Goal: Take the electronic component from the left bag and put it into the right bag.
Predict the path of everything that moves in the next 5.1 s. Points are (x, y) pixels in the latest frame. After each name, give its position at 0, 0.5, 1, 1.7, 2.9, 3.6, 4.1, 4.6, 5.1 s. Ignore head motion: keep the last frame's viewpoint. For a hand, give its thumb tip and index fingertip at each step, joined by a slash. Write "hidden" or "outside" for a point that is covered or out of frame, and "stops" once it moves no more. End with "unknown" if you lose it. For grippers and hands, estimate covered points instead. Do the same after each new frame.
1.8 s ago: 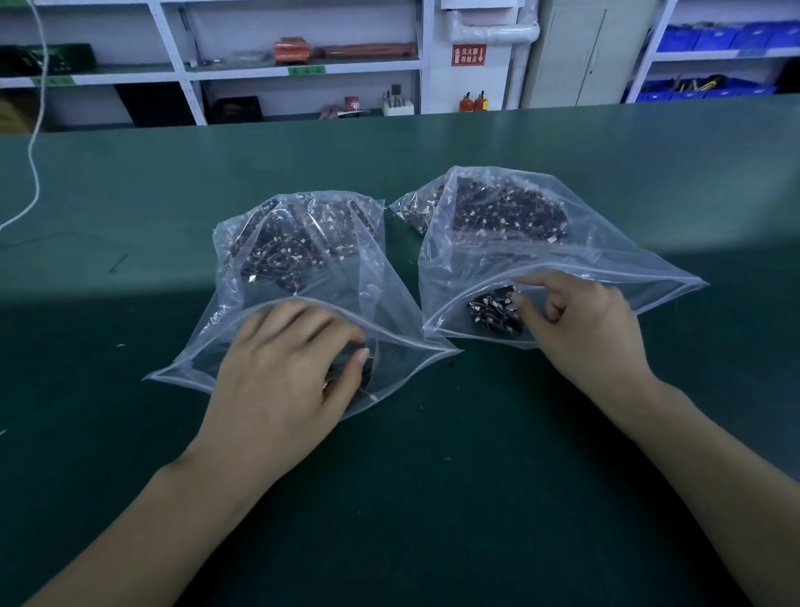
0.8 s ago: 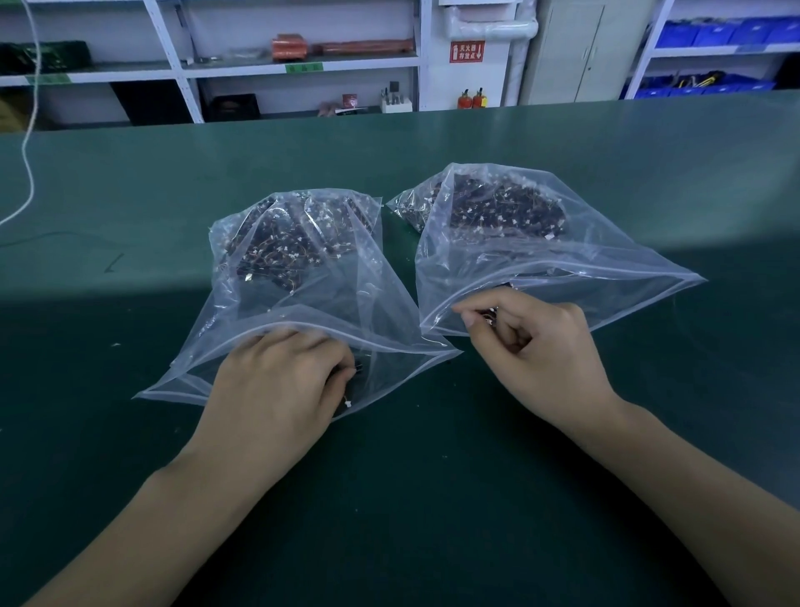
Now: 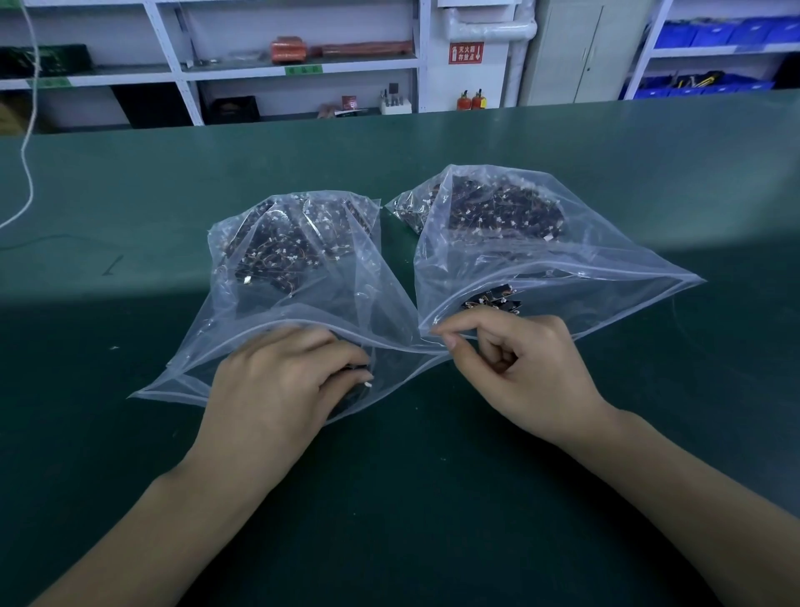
small black circuit strip with wire and white plug: (360, 373) (424, 402) (418, 365) (408, 371) (502, 299) hidden hidden hidden hidden
small black circuit strip with wire and white plug: hidden hidden hidden hidden (435, 393) (440, 391) (456, 409) (417, 361) (412, 364)
left hand: (360, 375)/(360, 370) (416, 393)/(410, 390) (389, 368)/(388, 358) (384, 369)/(382, 375) (380, 360)/(347, 405) (431, 437)/(441, 418) (436, 431)/(441, 423) (399, 371)/(401, 367) (386, 367)/(384, 364)
right hand: (454, 331)/(440, 327) (429, 382)/(411, 349) (425, 362)/(417, 354) (425, 362)/(415, 360) (506, 301)/(498, 296) (502, 312)/(500, 296) (479, 311)/(495, 343) (430, 355)/(429, 349) (427, 359)/(431, 356)

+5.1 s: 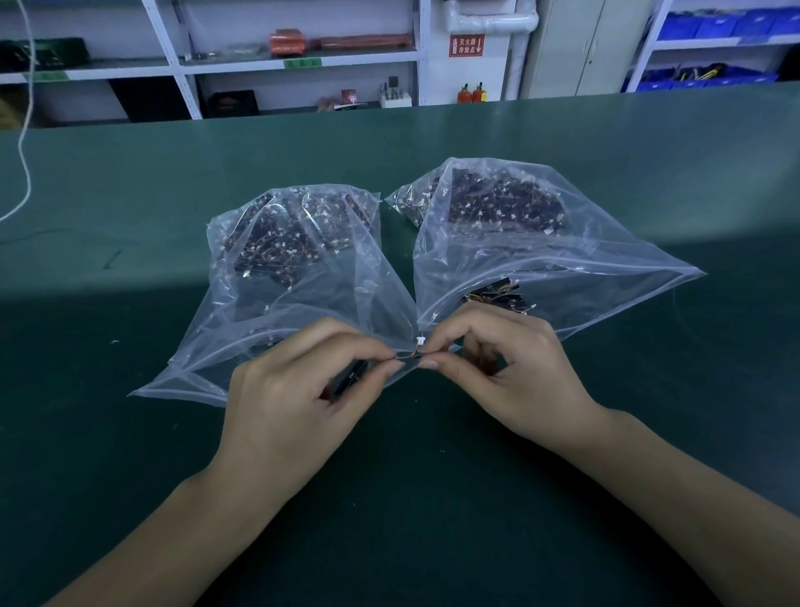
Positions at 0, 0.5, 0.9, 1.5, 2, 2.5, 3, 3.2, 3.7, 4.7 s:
small black circuit strip with wire and white plug: (411, 357) (411, 361) (411, 362) (413, 365) (503, 292) hidden hidden hidden hidden hidden
small black circuit strip with wire and white plug: hidden hidden hidden hidden hidden hidden (358, 368) (370, 355) (412, 360) (412, 365)
left hand: (385, 359)/(383, 356) (385, 364)/(386, 365) (385, 363)/(383, 367) (392, 369)/(387, 370) (371, 349)/(335, 390) (379, 384)/(334, 386) (348, 387)/(361, 368) (365, 358)/(371, 343) (391, 365)/(393, 357) (396, 364)/(394, 361)
right hand: (427, 352)/(431, 349) (425, 353)/(431, 352) (426, 355)/(430, 350) (427, 357)/(433, 354) (513, 288)/(507, 284) (526, 310)/(523, 305) (497, 320)/(494, 313) (491, 324)/(483, 320) (426, 355)/(426, 343) (423, 359)/(428, 353)

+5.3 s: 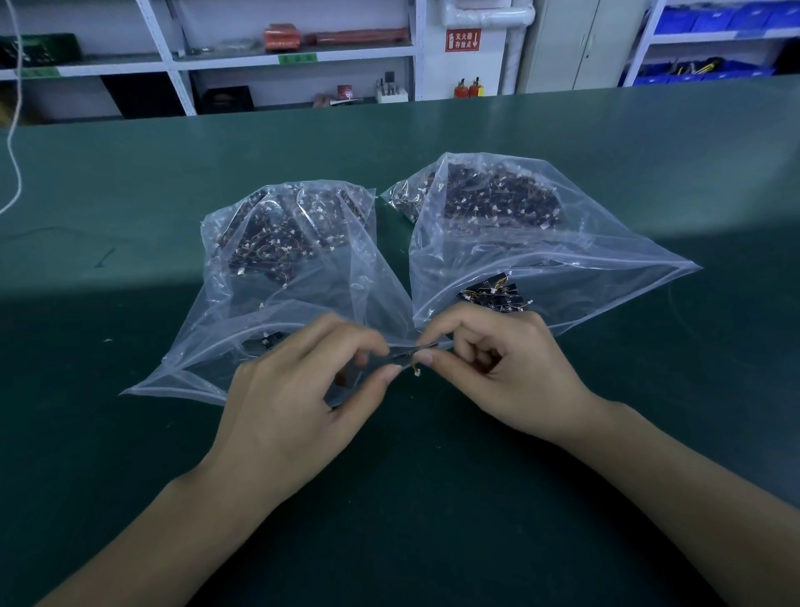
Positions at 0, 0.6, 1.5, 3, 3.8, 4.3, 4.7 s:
small black circuit strip with wire and white plug: (418, 357) (499, 286) hidden hidden hidden hidden hidden
small black circuit strip with wire and white plug: hidden hidden hidden (368, 364) (397, 362) stops
left hand: (388, 365)/(378, 362) (378, 355)/(334, 398) (346, 344)/(327, 375) (339, 347)/(354, 350) (381, 368)/(388, 356) (380, 357)/(376, 358) (378, 361)/(376, 362)
right hand: (425, 349)/(429, 345) (504, 280)/(505, 285) (482, 311)/(476, 291) (459, 332)/(453, 325) (423, 347)/(417, 345) (420, 351)/(427, 350) (420, 349)/(427, 346)

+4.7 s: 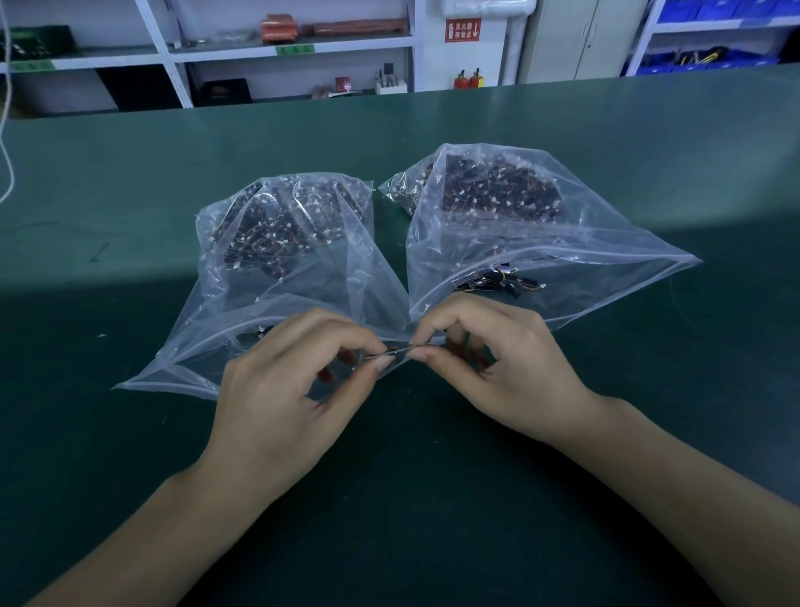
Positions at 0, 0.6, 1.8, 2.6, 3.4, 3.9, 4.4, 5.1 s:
small black circuit strip with wire and white plug: (395, 353) (394, 357) (479, 284) hidden hidden hidden hidden hidden
small black circuit strip with wire and white plug: hidden hidden (378, 366) (400, 356) (397, 348) (397, 351) (399, 353) (501, 279)
left hand: (374, 355)/(372, 356) (378, 359)/(373, 360) (376, 380)/(358, 370) (372, 347)/(374, 348) (372, 352)/(368, 355) (373, 355)/(368, 357) (378, 352)/(370, 357) (356, 335)/(310, 396)
right hand: (416, 343)/(423, 339) (415, 346)/(423, 340) (487, 283)/(486, 293) (415, 344)/(424, 362) (419, 344)/(421, 344) (419, 343)/(421, 342) (416, 352)/(421, 352) (501, 284)/(493, 277)

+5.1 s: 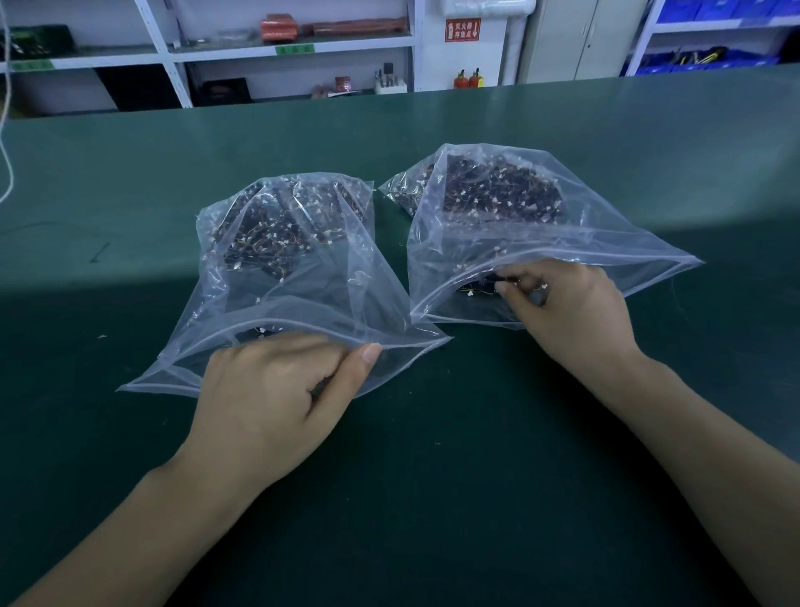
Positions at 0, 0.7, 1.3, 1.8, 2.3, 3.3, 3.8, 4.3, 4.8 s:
small black circuit strip with wire and white plug: hidden hidden hidden (370, 384) (374, 385) (398, 353) stops
small black circuit strip with wire and white plug: hidden hidden hidden (397, 373) (412, 382) stops
small black circuit strip with wire and white plug: hidden hidden hidden (386, 406) (425, 411) stops
left hand: (359, 336)/(312, 397) (299, 340)/(284, 352) (364, 360)/(373, 352) (399, 386)/(389, 371) (401, 399)/(393, 381) (375, 354)/(379, 354) (382, 356)/(381, 366) (372, 359)/(371, 379) (371, 355)/(369, 380)
right hand: (502, 284)/(495, 277) (491, 291)/(480, 287) (480, 297)/(469, 299) (463, 315)/(451, 316) (439, 326)/(424, 318) (421, 342)/(431, 348) (418, 348)/(412, 345) (414, 348)/(414, 356) (415, 348)/(413, 357)

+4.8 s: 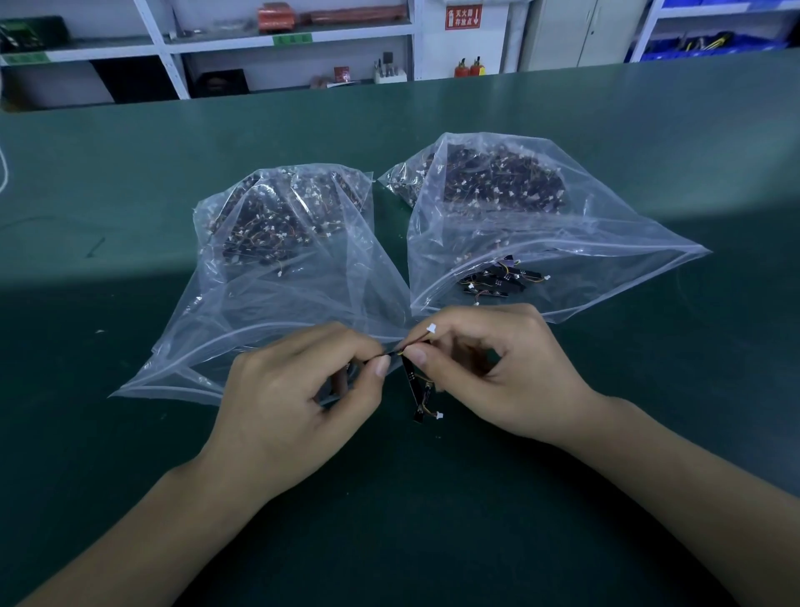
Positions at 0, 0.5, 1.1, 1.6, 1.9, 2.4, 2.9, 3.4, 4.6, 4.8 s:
small black circuit strip with wire and white plug: (399, 349) (401, 348) (495, 271) hidden hidden hidden hidden hidden hidden hidden
small black circuit strip with wire and white plug: (414, 375) (414, 375) (418, 381) (422, 379) (418, 354) (406, 297) (389, 333) (393, 339) stops
left hand: (370, 349)/(368, 375) (375, 353)/(372, 369) (394, 372)/(414, 361) (395, 383)/(417, 375) (382, 363)/(407, 344) (378, 344)/(403, 291) (371, 342)/(359, 300) (377, 351)/(379, 342) (381, 349)/(377, 343) (380, 351)/(378, 349)
right hand: (415, 341)/(412, 351) (417, 341)/(417, 347) (494, 278)/(505, 296) (511, 260)/(524, 277) (500, 268)/(509, 292) (427, 310)/(421, 323) (416, 332)/(405, 330) (416, 336)/(410, 326) (416, 336)/(415, 333) (417, 337)/(416, 336)

